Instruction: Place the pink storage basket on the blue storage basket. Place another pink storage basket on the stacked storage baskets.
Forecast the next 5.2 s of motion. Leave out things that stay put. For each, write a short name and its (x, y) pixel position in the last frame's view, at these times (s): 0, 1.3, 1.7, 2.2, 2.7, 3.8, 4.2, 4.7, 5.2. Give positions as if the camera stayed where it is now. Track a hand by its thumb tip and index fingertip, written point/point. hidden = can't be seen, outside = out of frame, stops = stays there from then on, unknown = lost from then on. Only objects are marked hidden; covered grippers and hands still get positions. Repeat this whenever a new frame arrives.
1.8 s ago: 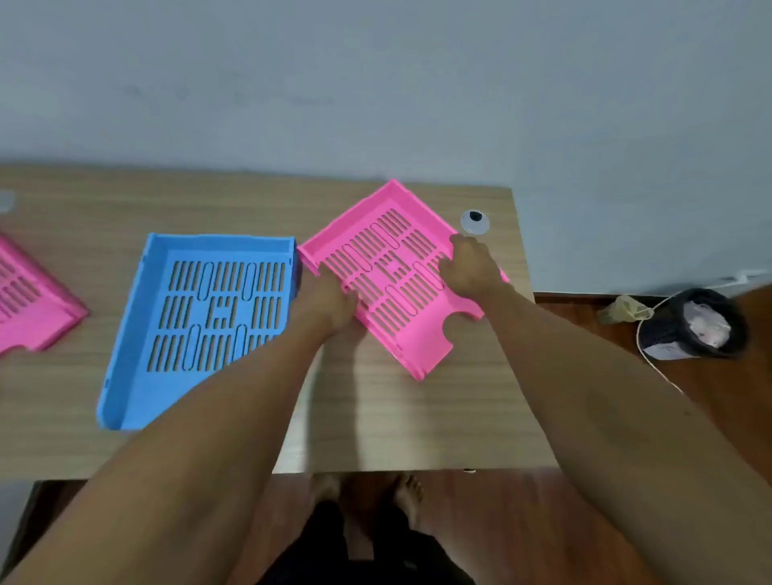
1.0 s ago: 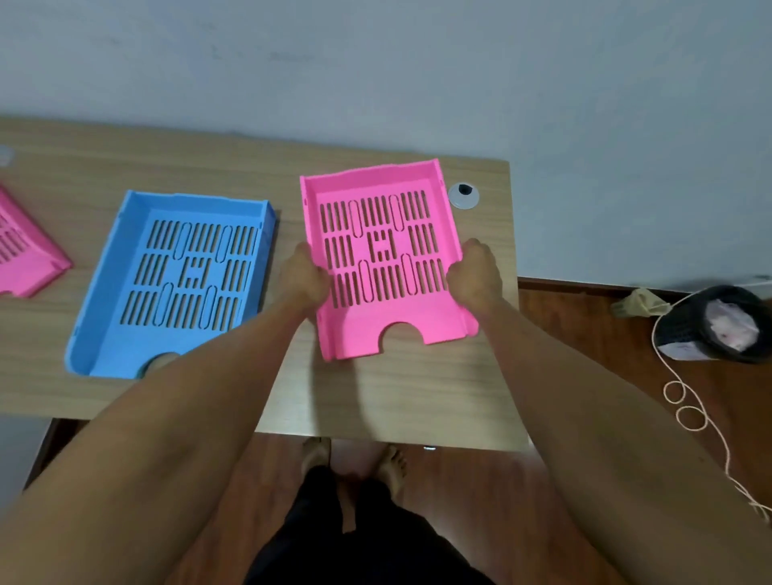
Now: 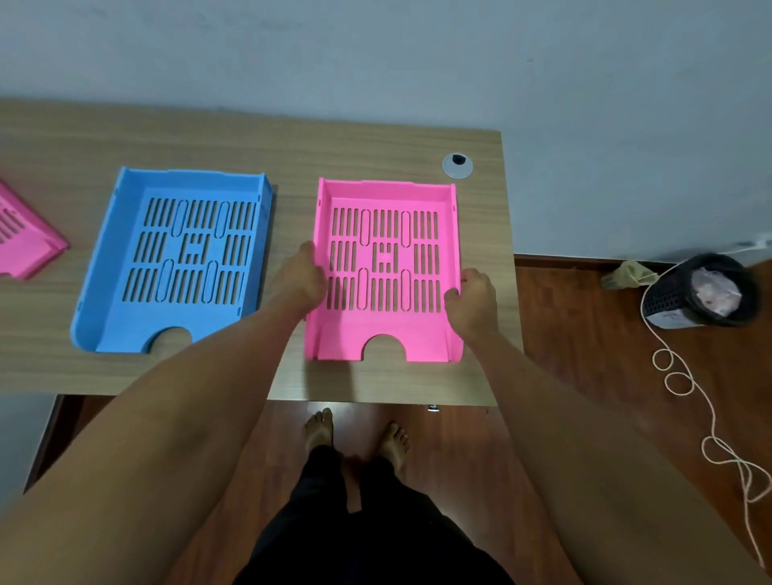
pink storage basket: (385, 261) (383, 299) stops
blue storage basket: (188, 253) (203, 253) (207, 250) (257, 209) (364, 226) (389, 244) (401, 234) stops
left hand: (318, 264)/(319, 256) (76, 298)/(84, 282) (64, 302)/(77, 286) (93, 283)/(110, 259) (259, 295)/(270, 276) (303, 293)/(310, 289) (284, 267)/(279, 269) (60, 280)/(57, 275) outside
right hand: (456, 294)/(455, 283) (219, 307)/(231, 278) (243, 309)/(242, 276) (308, 286)/(304, 252) (435, 290)/(421, 276) (459, 293)/(448, 300) (457, 246)/(462, 232) (204, 251)/(205, 237) outside

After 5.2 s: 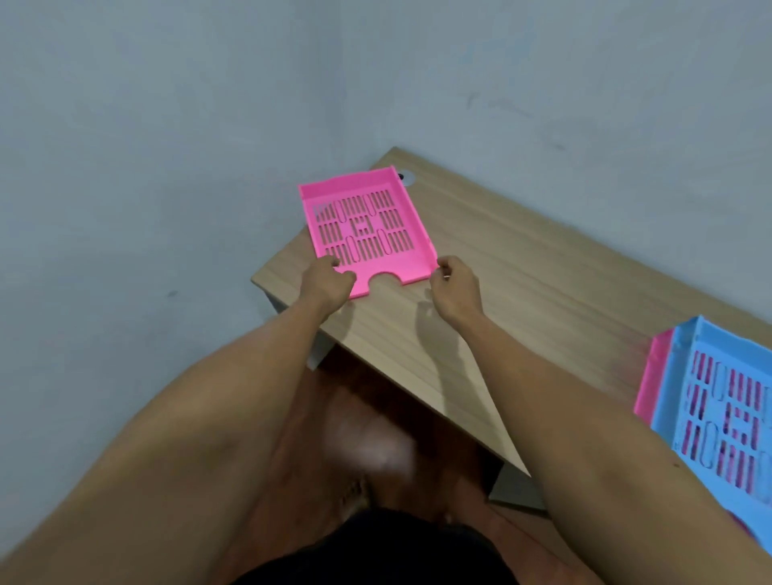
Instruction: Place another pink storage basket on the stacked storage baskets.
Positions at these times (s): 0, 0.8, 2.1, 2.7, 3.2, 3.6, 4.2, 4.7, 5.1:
pink storage basket: (654, 376) (654, 376) (654, 376) (654, 376) (654, 376) (654, 376) (654, 376) (654, 376) (667, 487)
blue storage basket: (730, 422) (730, 422) (730, 422) (730, 422) (730, 422) (730, 422) (730, 422) (730, 422) (665, 463)
pink storage basket: (364, 228) (369, 236) (567, 250) (767, 390) (766, 423) (763, 420) (762, 416) (758, 414) (749, 407)
left hand: (352, 272)/(335, 260) (320, 279)/(324, 266) (499, 287)/(508, 273) (733, 451)/(736, 433) (722, 460)/(719, 442) (717, 451)/(712, 432) (716, 440)/(705, 428) (740, 429)/(709, 442) (742, 431)/(704, 442)
right hand: (441, 273)/(438, 265) (423, 263)/(429, 251) (668, 356)/(652, 334) outside outside outside outside outside outside

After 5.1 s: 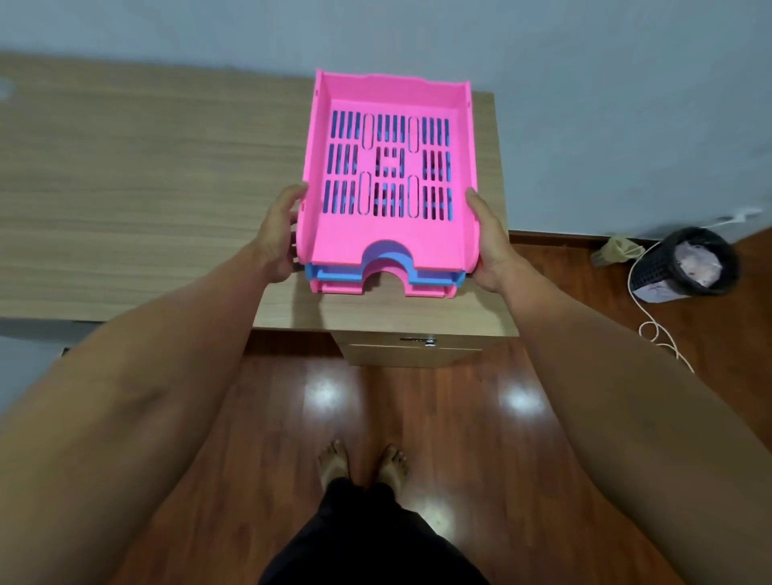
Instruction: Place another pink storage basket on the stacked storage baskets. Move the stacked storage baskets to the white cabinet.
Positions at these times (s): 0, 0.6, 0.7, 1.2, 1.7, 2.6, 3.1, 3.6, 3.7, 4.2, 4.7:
pink storage basket: (385, 268) (364, 259) (349, 255) (154, 305) outside hidden hidden hidden hidden hidden hidden
blue storage basket: (386, 251) (368, 248) (350, 248) (39, 379) outside hidden hidden hidden hidden hidden hidden
pink storage basket: (390, 166) (364, 154) (336, 151) outside hidden hidden hidden hidden hidden hidden hidden
left hand: (314, 184)/(334, 213) (277, 177)/(302, 197) (239, 185)/(273, 203) outside unknown
right hand: (466, 195)/(436, 212) (446, 176)/(427, 192) (419, 166)/(406, 183) outside/(86, 230) unknown

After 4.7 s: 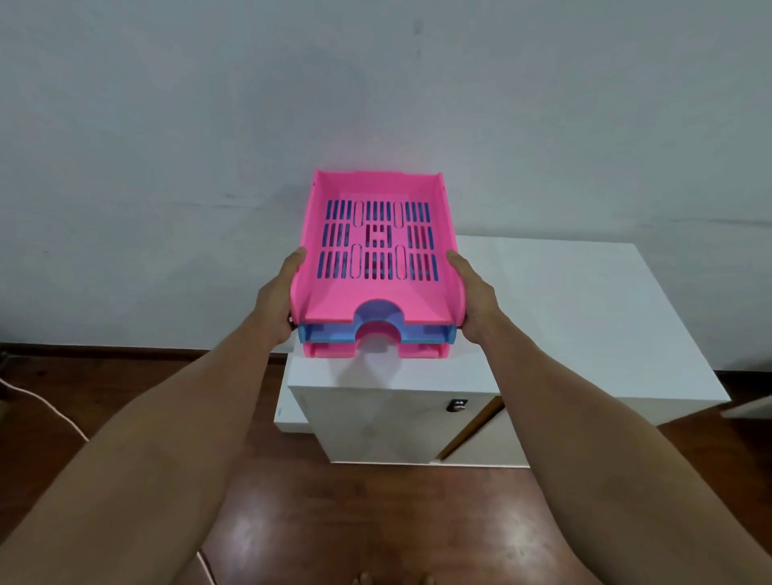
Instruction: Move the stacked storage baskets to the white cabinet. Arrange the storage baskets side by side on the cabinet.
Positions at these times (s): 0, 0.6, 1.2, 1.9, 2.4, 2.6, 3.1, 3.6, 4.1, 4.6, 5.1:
pink storage basket: (378, 329) (366, 317) (368, 325) stops
blue storage basket: (378, 311) (366, 299) (380, 275) stops
pink storage basket: (378, 240) (369, 230) (369, 231) (403, 218) (522, 244) (543, 274) (523, 325) (511, 326) (503, 295) (498, 277) (491, 286)
left hand: (310, 253)/(319, 269) (299, 238)/(311, 255) (298, 234)/(298, 252) (330, 242)/(324, 228) (464, 274)/(444, 260) (497, 306)/(471, 291) (478, 360)/(461, 345) (468, 371)/(444, 356) (459, 351)/(413, 353) (461, 325)/(425, 352) (472, 324)/(422, 344)
right hand: (442, 254)/(437, 268) (430, 241)/(427, 258) (429, 237)/(434, 260) (492, 261)/(477, 256) (637, 287)/(619, 279) (659, 314)/(641, 306) (624, 361)/(609, 352) (600, 362)/(589, 355) (584, 331)/(572, 327) (573, 303)/(562, 301) (552, 301)/(546, 284)

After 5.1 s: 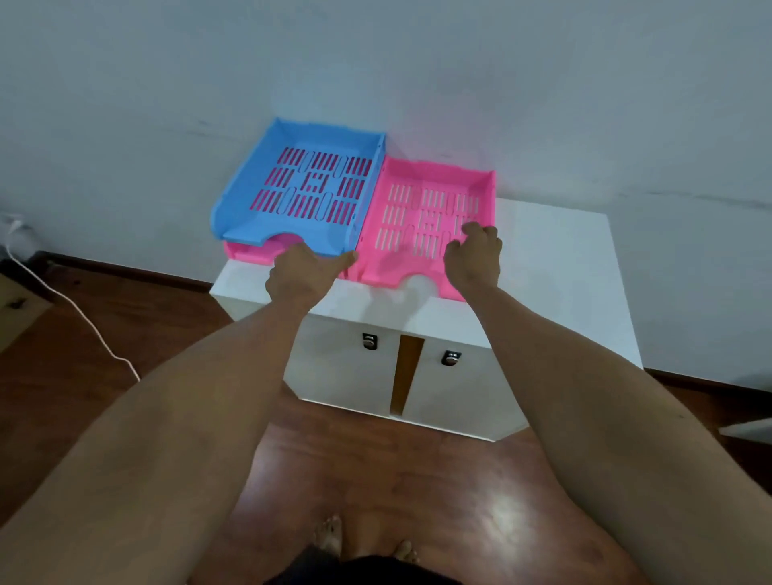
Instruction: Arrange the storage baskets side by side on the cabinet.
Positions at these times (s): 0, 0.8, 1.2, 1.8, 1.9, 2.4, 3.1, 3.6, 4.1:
blue storage basket: (310, 185) (296, 181) (297, 180) (359, 149) (389, 155) (549, 202) (579, 274) (563, 268) (561, 245)
left hand: (357, 249)/(316, 265) (226, 202)/(213, 186) (219, 204)/(221, 199) (265, 178)/(271, 166) (295, 185)/(302, 173) (458, 232)/(457, 219) (504, 299)/(510, 299) (501, 302)/(479, 277) (505, 274)/(483, 261)
right hand: (460, 245)/(464, 230) (341, 219)/(359, 213) (356, 224)/(351, 221) (429, 210)/(423, 205) (461, 216)/(457, 211) (648, 263)/(655, 260) (683, 333)/(674, 323) (652, 326)/(646, 318) (642, 296)/(639, 287)

